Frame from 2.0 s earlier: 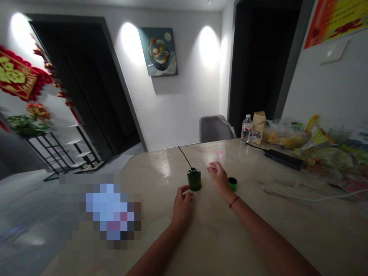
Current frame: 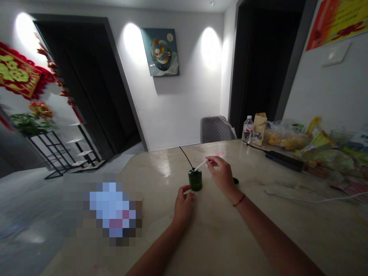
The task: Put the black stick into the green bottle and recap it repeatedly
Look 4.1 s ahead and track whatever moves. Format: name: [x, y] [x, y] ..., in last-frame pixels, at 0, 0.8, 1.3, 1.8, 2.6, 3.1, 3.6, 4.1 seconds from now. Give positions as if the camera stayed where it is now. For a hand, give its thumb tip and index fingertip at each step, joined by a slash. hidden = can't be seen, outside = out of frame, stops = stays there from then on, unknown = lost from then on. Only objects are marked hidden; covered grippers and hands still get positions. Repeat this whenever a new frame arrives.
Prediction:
green glass bottle: [195, 180] [195, 180] [196, 180] [196, 180] [196, 180] [196, 174] [196, 169] [196, 169]
left hand: [191, 193]/[191, 188] [191, 194]/[191, 188] [191, 194]/[191, 188] [188, 193]/[188, 185] [189, 192]/[189, 186] [187, 189]/[190, 187] stops
right hand: [208, 162]/[205, 159] [203, 169]/[198, 160] [203, 176]/[195, 169] [195, 190]/[199, 172] [192, 190]/[196, 177] [192, 183]/[196, 171] [192, 177]/[196, 166] [192, 177]/[201, 162]

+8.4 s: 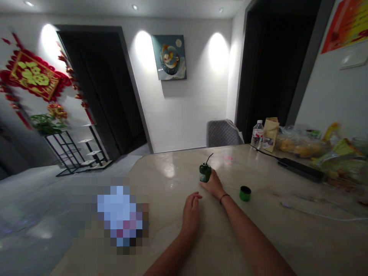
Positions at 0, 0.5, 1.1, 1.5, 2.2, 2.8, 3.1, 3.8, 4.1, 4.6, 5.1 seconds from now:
left hand: [195, 198]/[201, 198] [196, 198]/[201, 199] [196, 198]/[202, 199] [197, 199]/[202, 199] [197, 199]/[202, 199] [197, 199]/[203, 200] [197, 199]/[203, 199] [201, 199]/[205, 201] [204, 199]/[200, 208] [205, 208]/[201, 222] [209, 209]/[202, 221]
right hand: [202, 181]/[207, 169] [204, 180]/[208, 170] [204, 180]/[210, 167] [205, 180]/[211, 168] [204, 181]/[208, 173] [204, 180]/[207, 173] [203, 179]/[207, 171] [221, 197]/[218, 191] [227, 201]/[227, 204] [231, 203]/[232, 212] [231, 204]/[230, 210]

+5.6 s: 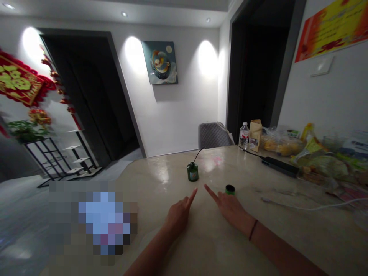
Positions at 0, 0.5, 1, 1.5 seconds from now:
left hand: [187, 207]/[194, 189] [189, 206]/[189, 207] stops
right hand: [222, 200]/[205, 186] [206, 185]/[203, 181] [197, 165]/[192, 164] [195, 166]/[191, 165]

